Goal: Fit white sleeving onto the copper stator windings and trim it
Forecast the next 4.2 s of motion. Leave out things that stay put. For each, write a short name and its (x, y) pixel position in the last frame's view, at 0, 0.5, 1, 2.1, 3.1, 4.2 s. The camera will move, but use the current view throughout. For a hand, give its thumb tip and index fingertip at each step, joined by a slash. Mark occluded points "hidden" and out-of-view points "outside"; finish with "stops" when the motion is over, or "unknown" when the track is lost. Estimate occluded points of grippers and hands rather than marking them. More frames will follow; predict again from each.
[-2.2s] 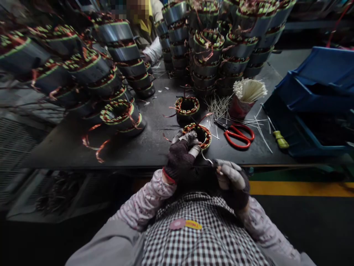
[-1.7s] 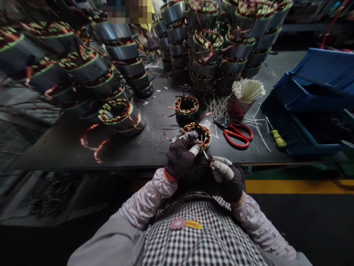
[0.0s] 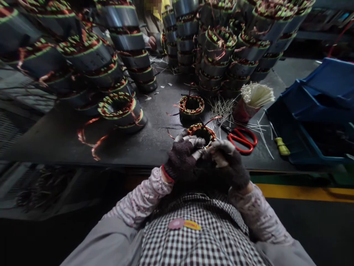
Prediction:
thin white sleeve: (207, 148) (214, 133) (218, 137) (210, 112) hidden hidden
left hand: (204, 151)/(205, 148) (206, 159)/(206, 147) (195, 147)/(203, 151) (195, 147)/(198, 137) (202, 149)/(206, 147) (207, 154)/(206, 153)
right hand: (212, 158)/(210, 157) (224, 136)/(222, 133) (221, 134)/(222, 124) unknown

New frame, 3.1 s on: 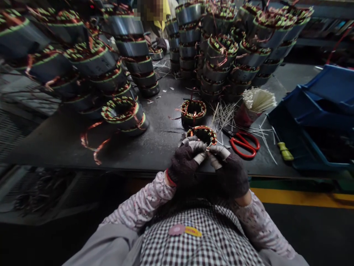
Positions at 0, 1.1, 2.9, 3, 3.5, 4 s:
copper-wound stator: (201, 140) (204, 145) (204, 144) (204, 144) (194, 101) (193, 99)
red-handled scissors: (241, 143) (241, 143) (245, 156) (242, 143) (238, 141) (248, 143)
left hand: (204, 152)/(208, 150) (209, 157)/(208, 156) (208, 161)/(210, 144) (207, 161)/(208, 149) (197, 113)/(198, 103) unknown

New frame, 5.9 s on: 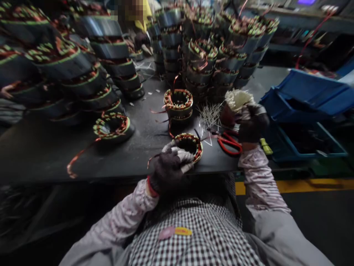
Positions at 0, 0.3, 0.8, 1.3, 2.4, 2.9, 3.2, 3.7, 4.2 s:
copper-wound stator: (188, 150) (185, 149) (186, 147) (187, 146) (192, 150) (189, 147) (187, 144) stops
thin white sleeve: hidden (209, 161) (200, 164) (196, 155) (214, 138) (217, 129) stops
left hand: (194, 162)/(195, 161) (191, 157)/(192, 151) (191, 154)/(190, 147) (192, 158)/(195, 155) (189, 161)/(193, 155) (190, 160)/(198, 154) (193, 155)/(194, 151) (190, 150)/(190, 149) (191, 154)/(194, 152)
right hand: (242, 107)/(239, 106) (232, 172)/(230, 175) (207, 170)/(208, 166) (198, 160)/(194, 158) (220, 117)/(217, 119) unknown

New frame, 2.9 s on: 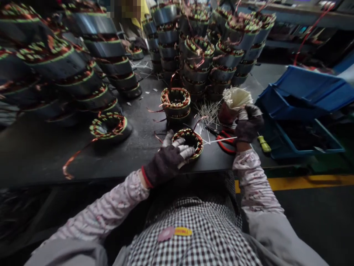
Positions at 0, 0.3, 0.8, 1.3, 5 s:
thin white sleeve: hidden hidden (194, 157) (194, 152) (204, 109)
left hand: (188, 157)/(196, 152) (191, 152)/(192, 149) (188, 147)/(188, 146) (189, 152)/(191, 150) (187, 147)/(189, 139)

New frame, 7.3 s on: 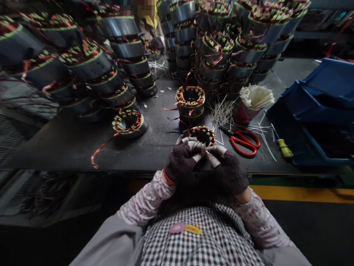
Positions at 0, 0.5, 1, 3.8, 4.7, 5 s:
copper-wound stator: (200, 140) (201, 141) (206, 146) (193, 84) (190, 85) (190, 85)
copper-wound stator: (129, 124) (129, 124) (129, 124) (129, 124) (193, 148) (197, 145)
red-handled scissors: (242, 141) (242, 141) (242, 141) (232, 140) (244, 142) (244, 142)
thin white sleeve: (207, 151) (209, 154) (215, 141) hidden hidden hidden
left hand: (202, 152)/(205, 150) (201, 150)/(204, 145) (210, 157)/(207, 155) (201, 96)/(196, 84) unknown
right hand: (207, 153)/(204, 151) (213, 160)/(212, 161) (226, 130)/(221, 127) (233, 140)/(232, 136) (205, 147)/(202, 147) (237, 133)/(233, 131)

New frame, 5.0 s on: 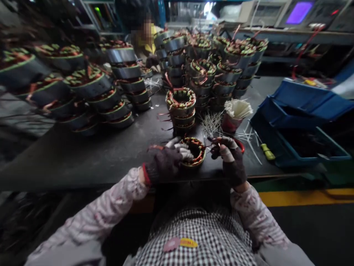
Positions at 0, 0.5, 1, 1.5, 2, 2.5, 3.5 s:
thin white sleeve: hidden hidden hidden (203, 163) (199, 159) (206, 145) hidden
left hand: (184, 160)/(194, 160) (197, 166)/(196, 162) (193, 159)/(194, 154) (198, 159)/(198, 162) (199, 160)/(201, 158) (200, 164)/(200, 162) (198, 160)/(200, 154)
right hand: (224, 139)/(222, 138) (240, 115)/(238, 114) unknown

